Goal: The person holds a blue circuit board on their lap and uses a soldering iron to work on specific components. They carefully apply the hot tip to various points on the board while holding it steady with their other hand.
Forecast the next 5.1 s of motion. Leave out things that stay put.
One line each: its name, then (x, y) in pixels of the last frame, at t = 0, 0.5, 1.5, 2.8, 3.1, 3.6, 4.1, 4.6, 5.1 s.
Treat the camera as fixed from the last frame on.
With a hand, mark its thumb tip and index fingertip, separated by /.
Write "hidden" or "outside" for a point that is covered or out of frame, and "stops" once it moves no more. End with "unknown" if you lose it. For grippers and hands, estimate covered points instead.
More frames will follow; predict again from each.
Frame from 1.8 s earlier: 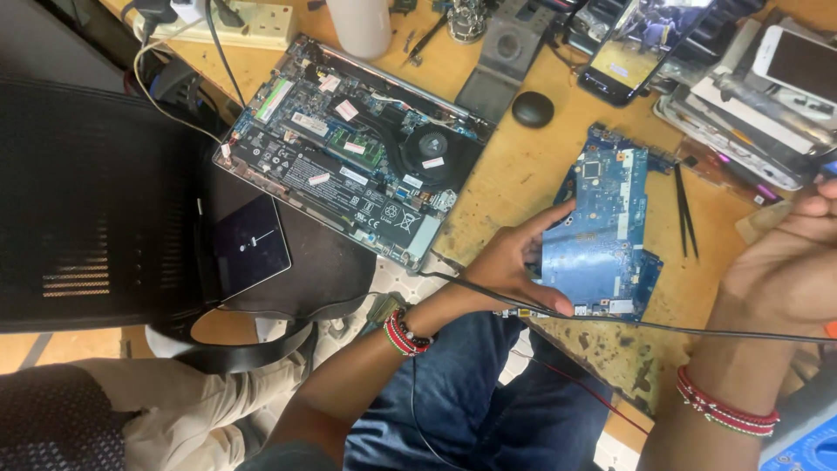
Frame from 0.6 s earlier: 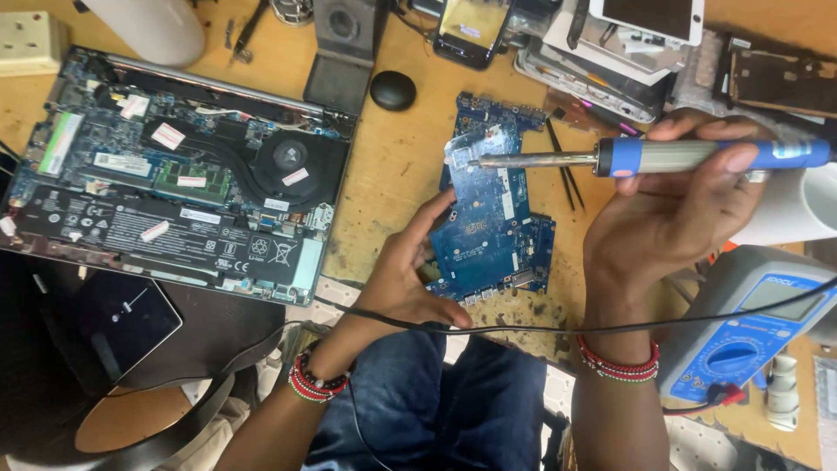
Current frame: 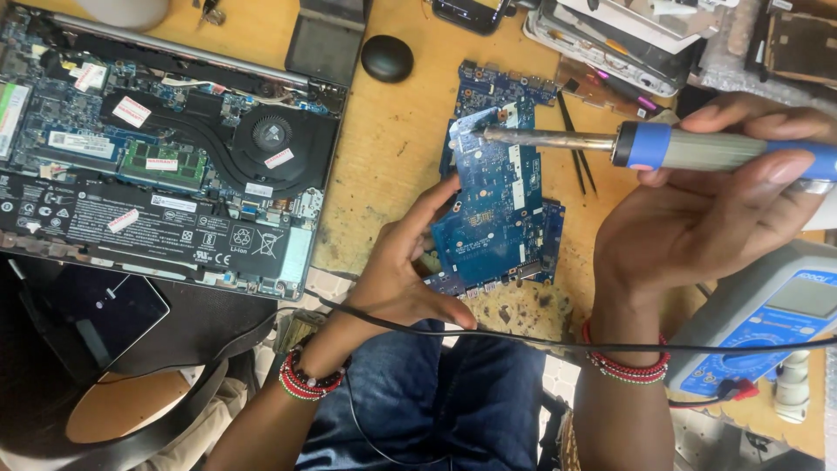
blue and grey soldering iron: (657, 147) (655, 141) (653, 139) (648, 139) (648, 142) (645, 140) (642, 143) (647, 146) (771, 70)
left hand: (473, 331)/(463, 179) (475, 327)/(465, 177) (474, 324)/(464, 176) (472, 320)/(462, 176) (473, 320)/(463, 175) (474, 319)/(462, 175) (476, 314)/(462, 175) (475, 313)/(461, 177) (475, 283)/(459, 178)
right hand: (794, 166)/(772, 132) (787, 167)/(763, 125) (787, 168)/(753, 120) (777, 168)/(745, 126) (778, 169)/(741, 122) (768, 171)/(737, 114) (769, 169)/(721, 120) (789, 161)/(763, 127) (834, 143)/outside

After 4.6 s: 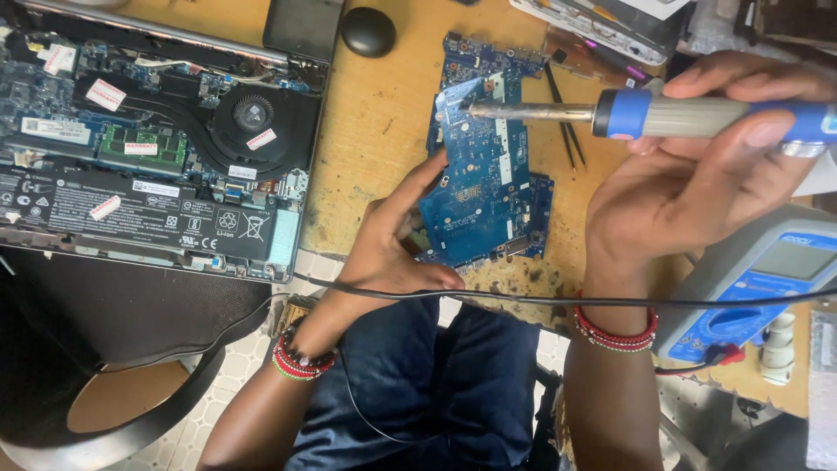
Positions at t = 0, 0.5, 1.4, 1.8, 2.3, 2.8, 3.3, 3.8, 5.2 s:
teal-blue circuit board: (479, 173) (493, 194) (464, 163) (443, 153) (474, 143) (493, 170) (528, 207) (526, 211) (479, 228)
blue and grey soldering iron: (637, 114) (765, 30) (784, 0) (785, 7) (832, 23) (806, 42) outside (809, 89) (750, 82)
left hand: (466, 293)/(448, 155) (464, 262)/(446, 156) (463, 304)/(444, 150) (452, 255)/(428, 151) (440, 242)/(435, 137) (454, 226)/(459, 161) (467, 255)/(483, 191) (464, 248)/(480, 187) (439, 258)/(430, 196)
right hand: (781, 124)/(756, 89) (826, 105)/outside (772, 48)/(821, 42) (793, 53)/(813, 37) outside outside outside outside outside

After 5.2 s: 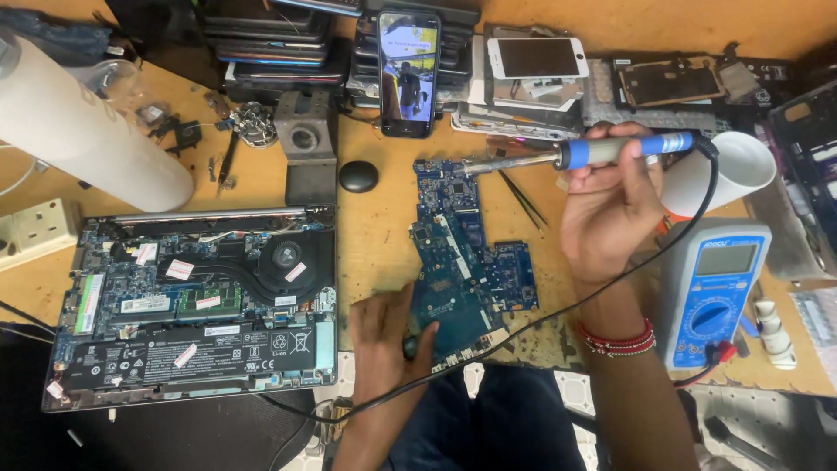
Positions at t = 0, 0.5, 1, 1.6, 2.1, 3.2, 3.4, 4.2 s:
teal-blue circuit board: (449, 293) (443, 298) (443, 298) (443, 298) (442, 294) (437, 282) (433, 281) (440, 279)
blue and grey soldering iron: (579, 154) (567, 146) (560, 143) (541, 153) (533, 156) (516, 157) (521, 143) (510, 126)
left hand: (433, 329)/(412, 283) (525, 434)/(503, 389) (522, 458)/(553, 438) (404, 284)/(398, 257) (415, 281)/(413, 264) (419, 281)/(405, 274) (419, 281)/(404, 274) (423, 275)/(408, 278)
right hand: (633, 149)/(623, 130) (618, 146)/(612, 132) (610, 141)/(604, 128) (582, 153)/(586, 135) (573, 159)/(580, 138) (561, 154)/(568, 144) (567, 154)/(576, 137) (526, 158)/(532, 139)

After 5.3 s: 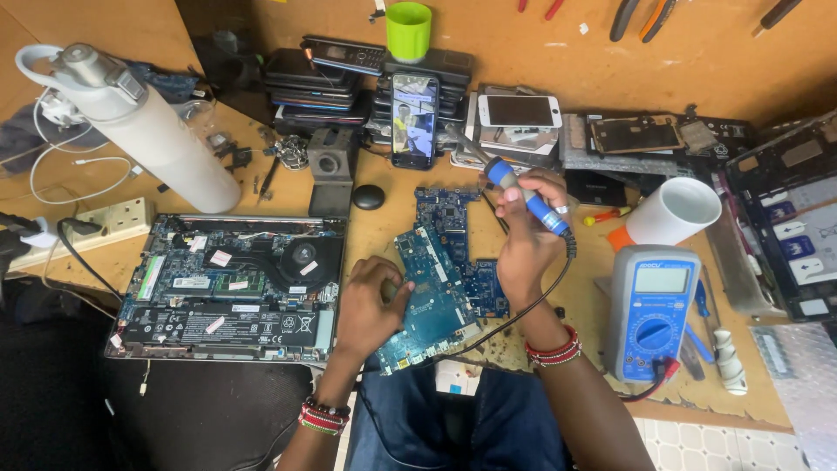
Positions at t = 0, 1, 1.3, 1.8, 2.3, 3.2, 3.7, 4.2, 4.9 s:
teal-blue circuit board: (430, 298) (413, 313) (413, 305) (412, 296) (409, 310) (403, 317) (410, 320) (411, 309) (405, 313)
blue and grey soldering iron: (501, 174) (475, 200) (490, 201) (489, 182) (474, 208) (492, 313) (483, 320) (465, 347) (476, 342)
left hand: (411, 286)/(398, 293) (392, 307)/(381, 307) (394, 305)/(386, 302) (390, 291)/(382, 291) (392, 308)/(379, 305) (392, 309)/(381, 281) (399, 312)/(399, 288) stops
right hand: (509, 190)/(519, 184) (478, 223)/(490, 213) (492, 226)/(505, 216) (493, 207)/(507, 198) (482, 228)/(495, 217) (496, 330)/(511, 328) (489, 343)/(498, 330) (452, 362)/(485, 363) (473, 361)/(502, 358)

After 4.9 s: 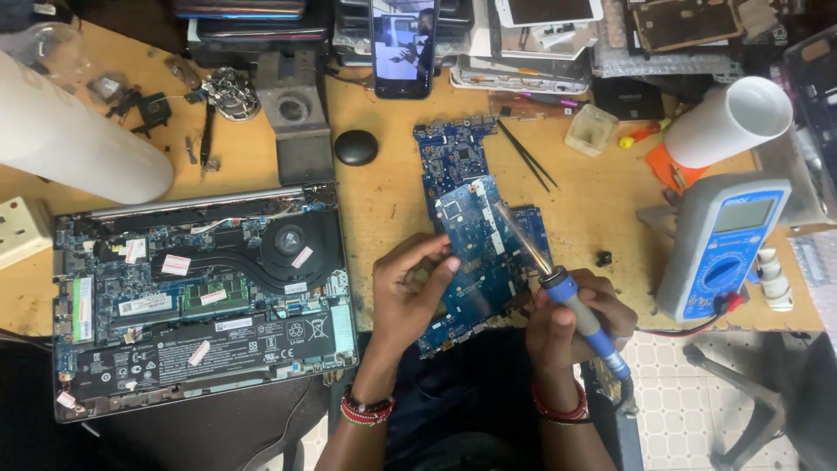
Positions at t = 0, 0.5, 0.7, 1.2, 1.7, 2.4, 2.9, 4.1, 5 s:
blue and grey soldering iron: (561, 288) (571, 290) (576, 289) (577, 284) (577, 284) (581, 295) (577, 296) (532, 290) (528, 289)
right hand: (568, 312)/(590, 301) (582, 316)/(598, 300) (586, 314)/(604, 297) (586, 313)/(603, 291) (587, 310)/(603, 291) (589, 323)/(605, 306) (585, 324)/(600, 305) (533, 314)/(554, 294) (526, 313)/(547, 297)

